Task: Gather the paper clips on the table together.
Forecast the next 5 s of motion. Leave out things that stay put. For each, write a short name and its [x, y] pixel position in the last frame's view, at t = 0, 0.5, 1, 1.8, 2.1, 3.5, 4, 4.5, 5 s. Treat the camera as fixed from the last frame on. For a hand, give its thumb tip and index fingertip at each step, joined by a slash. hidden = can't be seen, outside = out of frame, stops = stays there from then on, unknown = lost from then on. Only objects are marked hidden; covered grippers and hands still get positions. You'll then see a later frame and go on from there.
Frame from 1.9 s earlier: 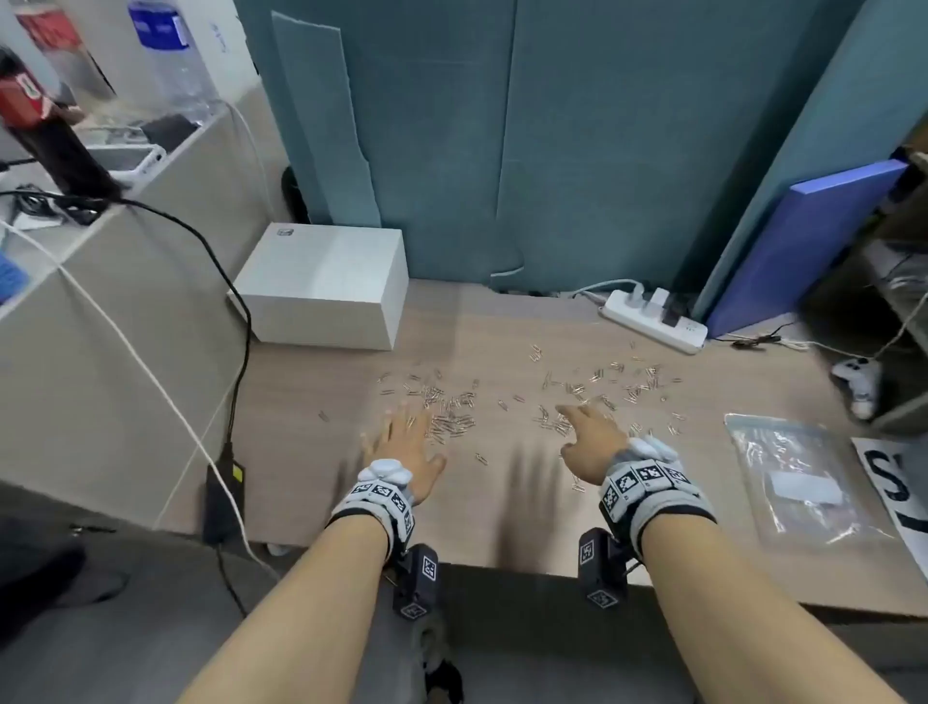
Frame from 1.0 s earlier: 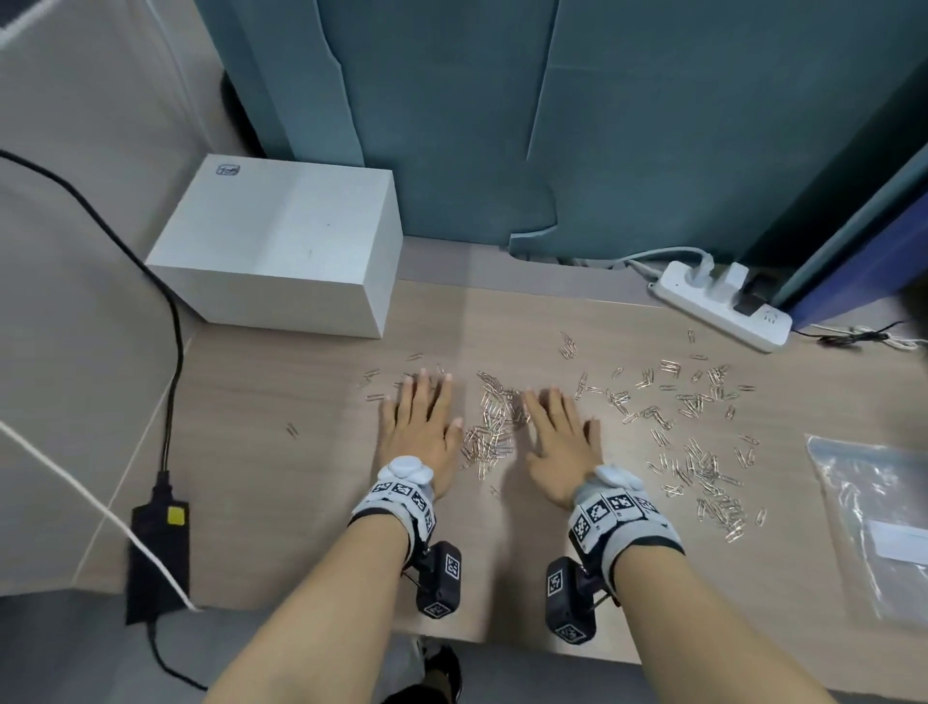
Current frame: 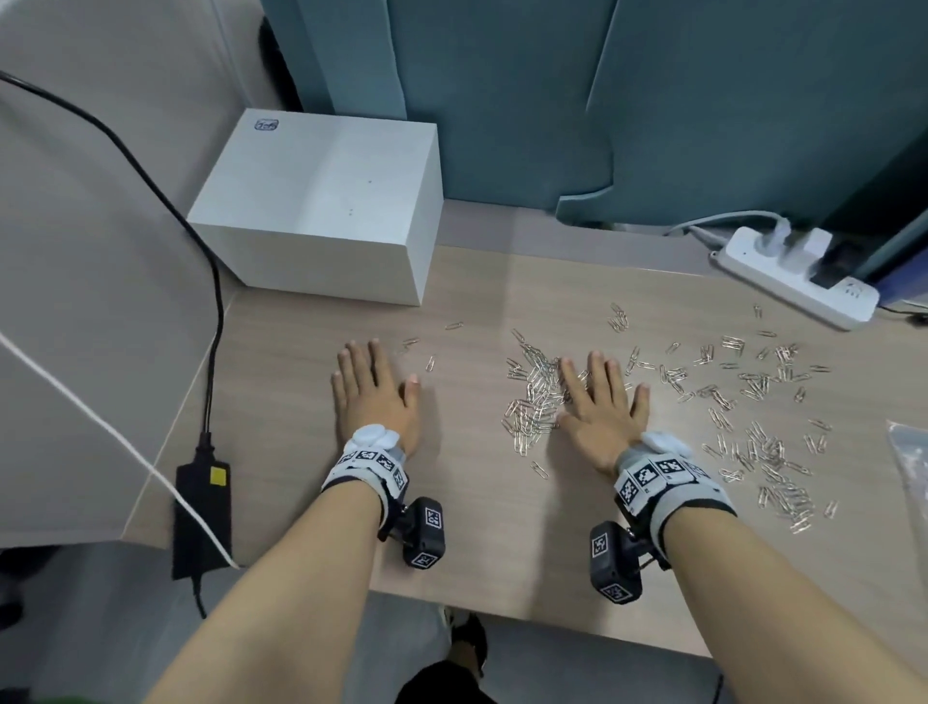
silver paper clips: [536, 399] [571, 386] [668, 404] [706, 400] [729, 386] [707, 435] [714, 448] [708, 454] [725, 460]
left hand: [408, 380]/[372, 348] [562, 408]/[555, 362] [588, 397]/[580, 353] [681, 358]/[683, 323] [725, 367]/[723, 330] [723, 432]/[746, 400] [722, 418]/[732, 377] [800, 386]/[811, 352] [752, 440]/[783, 416]
right hand: [561, 411]/[566, 359] [579, 413]/[578, 355] [631, 436]/[631, 374] [775, 402]/[778, 356] [778, 389]/[761, 355] [748, 454]/[727, 420] [775, 470]/[821, 437] [788, 469]/[820, 426] [775, 473]/[808, 427]

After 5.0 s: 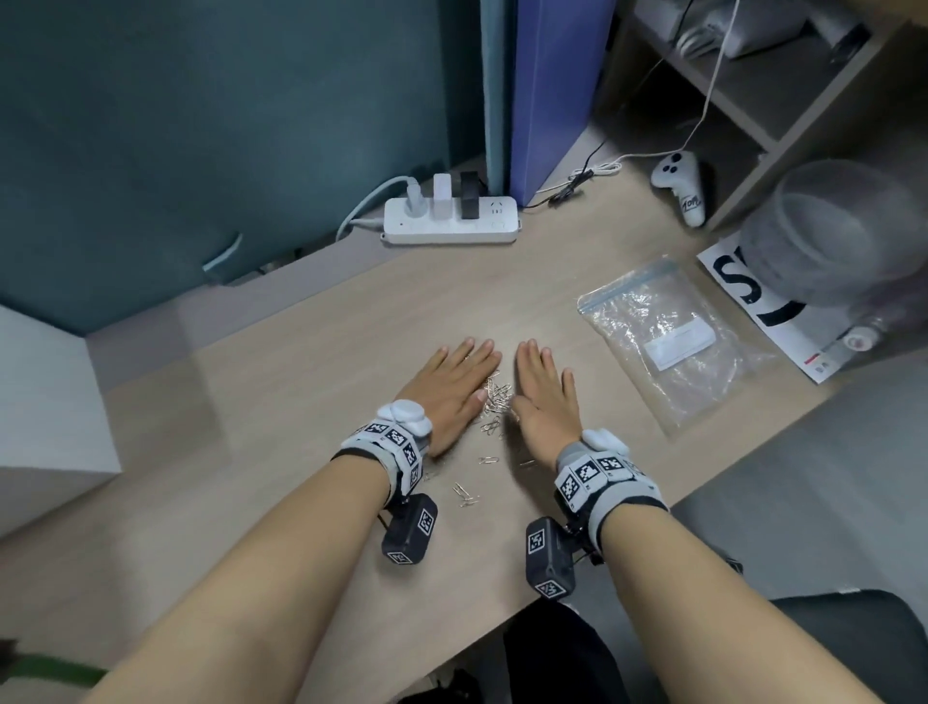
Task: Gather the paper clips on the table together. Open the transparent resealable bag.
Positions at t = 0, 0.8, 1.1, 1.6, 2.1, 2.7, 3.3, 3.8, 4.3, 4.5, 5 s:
silver paper clips: [494, 404] [406, 455] [413, 450] [436, 430] [464, 414] [469, 417] [395, 455] stops
transparent resealable bag: [668, 341] [668, 341] [668, 341] [668, 341] [668, 341] [668, 341] [629, 298] [581, 305] [575, 305] [574, 305] [589, 310]
left hand: [483, 389]/[496, 351] [491, 515]/[445, 427] [475, 450]/[449, 396] [420, 486]/[359, 433] [472, 443]/[429, 386] [453, 427]/[441, 380] [513, 349]/[508, 336] [525, 354]/[528, 335] [521, 371]/[532, 366] [527, 365]/[537, 359] [534, 349]/[538, 339]
right hand: [519, 398]/[522, 344] [516, 444]/[498, 415] [529, 455]/[500, 428] [484, 472]/[453, 451] [503, 436]/[474, 409] [503, 410]/[488, 383] [578, 359]/[565, 319] [541, 368]/[558, 348] [540, 367]/[546, 358] [544, 356]/[545, 359] [542, 350]/[549, 347]

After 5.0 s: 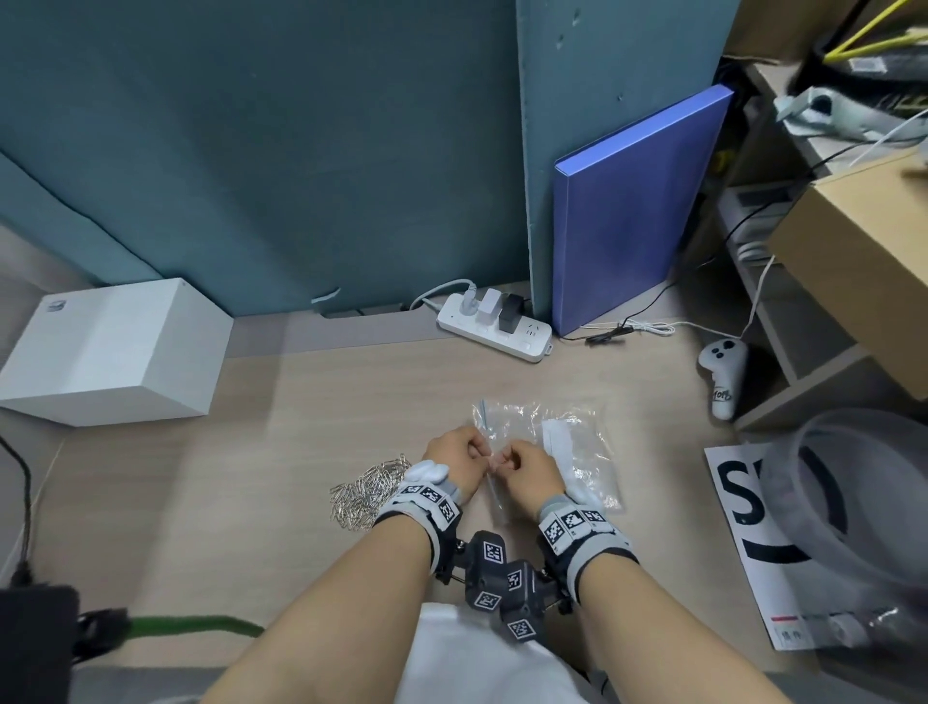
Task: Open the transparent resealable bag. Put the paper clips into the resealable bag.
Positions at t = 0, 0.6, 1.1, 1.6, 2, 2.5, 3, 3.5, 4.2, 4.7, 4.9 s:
silver paper clips: [368, 492] [368, 492] [368, 492] [368, 492] [368, 492] [405, 487] [406, 487] [419, 480] [451, 454] [426, 488] [410, 474]
transparent resealable bag: [551, 453] [527, 458] [524, 460] [533, 451] [521, 457] [510, 451] [498, 451] [495, 448] [512, 451] stops
left hand: [483, 465]/[488, 458] [484, 472]/[490, 465] [491, 475]/[496, 472] [480, 457]/[490, 451] [475, 483]/[483, 433] [428, 471]/[405, 455] [398, 483]/[389, 470] [393, 469]/[390, 471] [473, 447]/[470, 445] [428, 459]/[424, 440] [428, 503]/[390, 457]
right hand: [496, 467]/[496, 468] [509, 470]/[507, 470] [510, 475]/[505, 472] [517, 456]/[516, 440] [499, 482]/[499, 448] [508, 482]/[504, 449] [486, 461]/[459, 417] [477, 448]/[475, 408] [484, 454]/[488, 420] [494, 451]/[493, 419] [496, 454]/[494, 420]

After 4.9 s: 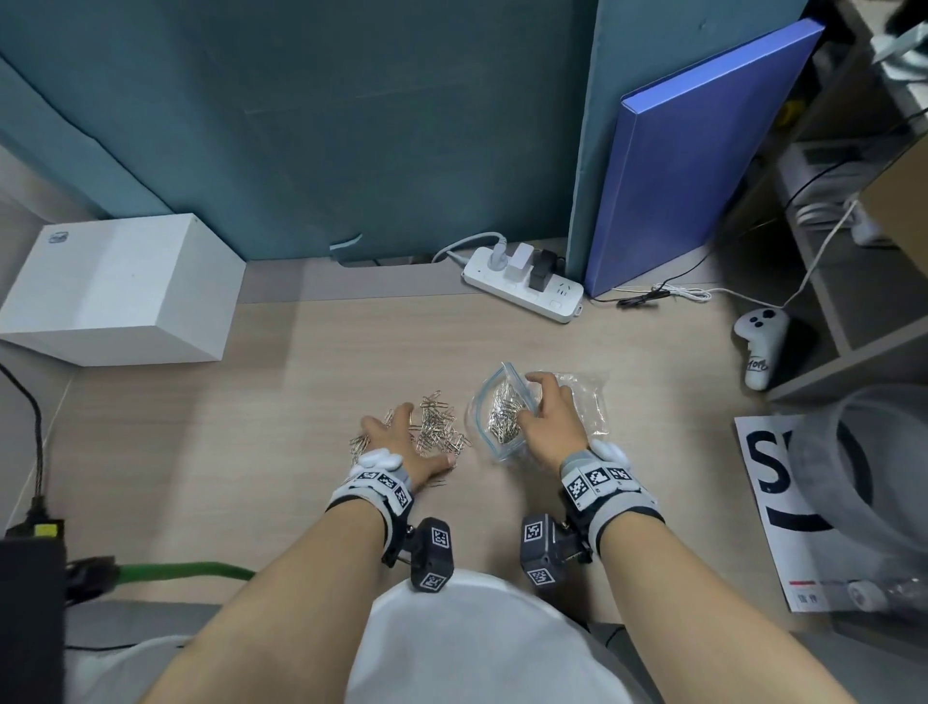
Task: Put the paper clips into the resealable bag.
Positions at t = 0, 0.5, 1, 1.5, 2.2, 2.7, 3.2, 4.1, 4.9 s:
silver paper clips: [428, 431] [420, 439] [451, 417] [430, 435] [422, 435] [437, 434] [442, 442] [487, 418] [455, 424]
left hand: [454, 458]/[415, 412] [460, 438]/[454, 426] [475, 405]/[469, 408] [453, 428]/[422, 400] [428, 458]/[422, 437] [450, 433]/[448, 434] [435, 413]/[425, 391] [490, 432]/[478, 388] [447, 460]/[432, 410]
right hand: [525, 414]/[524, 379] [529, 415]/[528, 402] [524, 414]/[524, 404] [524, 413]/[521, 404] [512, 424]/[511, 418] [517, 427]/[514, 420] [532, 424]/[532, 418] [548, 415]/[551, 408] [530, 424]/[528, 413]

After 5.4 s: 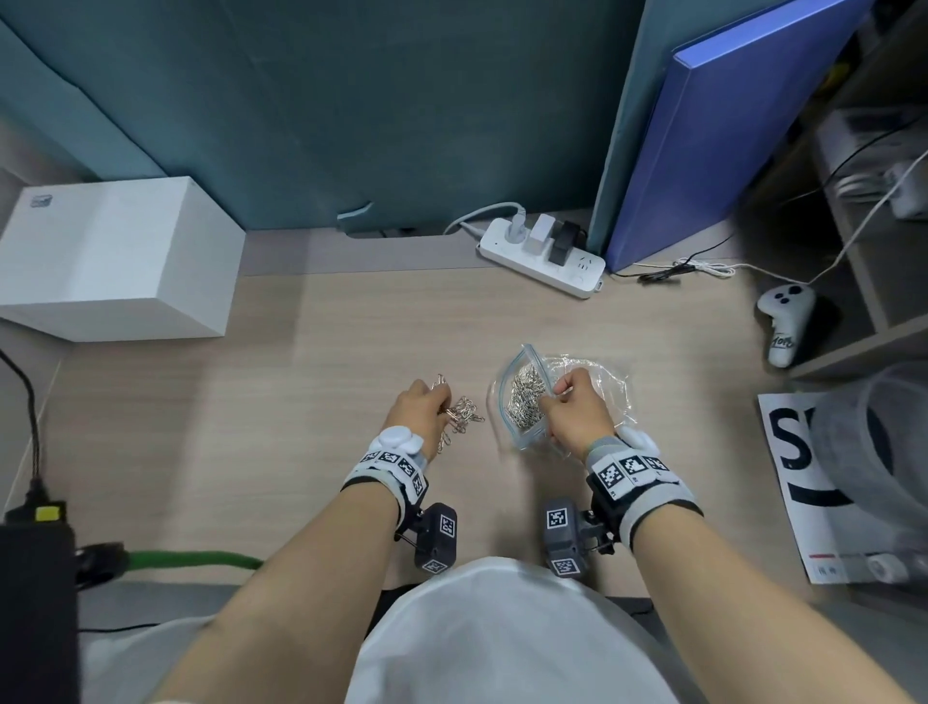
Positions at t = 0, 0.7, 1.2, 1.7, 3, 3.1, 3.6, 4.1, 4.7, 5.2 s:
silver paper clips: [486, 406] [521, 403] [522, 400] [522, 400] [524, 405] [525, 406] [514, 408] stops
transparent resealable bag: [560, 399] [564, 403] [559, 401] [559, 401] [561, 407] [562, 409] [551, 408] stops
left hand: [443, 416]/[443, 409] [526, 399]/[537, 385] [475, 428]/[467, 394] [459, 416]/[464, 410] [492, 426]/[488, 403] [490, 424]/[487, 410] [481, 433]/[461, 415] [458, 449]/[451, 423] [437, 434]/[441, 426] [503, 417]/[504, 391]
right hand: [545, 402]/[556, 393] [546, 401]/[556, 393] [550, 405]/[560, 398] [549, 405]/[558, 398] [554, 410]/[562, 403] [554, 411]/[562, 404] [537, 413]/[546, 405] [535, 414]/[542, 408] stops

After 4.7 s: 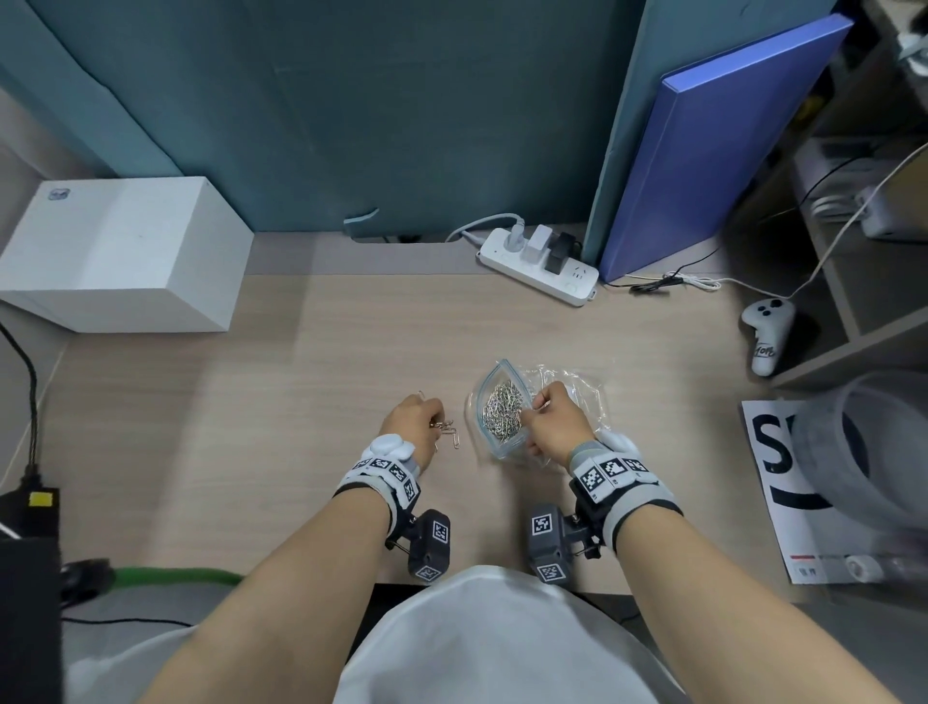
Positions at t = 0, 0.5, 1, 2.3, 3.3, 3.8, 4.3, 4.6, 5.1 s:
silver paper clips: [500, 411] [506, 410] [502, 410] [493, 419] [489, 416] [489, 414] [487, 414] [478, 410] [476, 409]
transparent resealable bag: [536, 411] [542, 411] [538, 411] [532, 419] [525, 414] [521, 416] [520, 413] [513, 409] [511, 408]
left hand: [434, 431]/[438, 424] [498, 414]/[500, 389] [451, 433]/[450, 407] [450, 434]/[460, 427] [430, 455]/[418, 403] [446, 429]/[432, 401] [429, 413]/[423, 404] [412, 430]/[415, 414] [417, 417]/[423, 414]
right hand: [528, 414]/[536, 408] [526, 412]/[533, 406] [531, 413]/[538, 408] [519, 424]/[525, 418] [513, 416]/[519, 410] [516, 414]/[523, 409] [511, 410]/[518, 405] [503, 409]/[510, 403] [500, 407]/[506, 400]

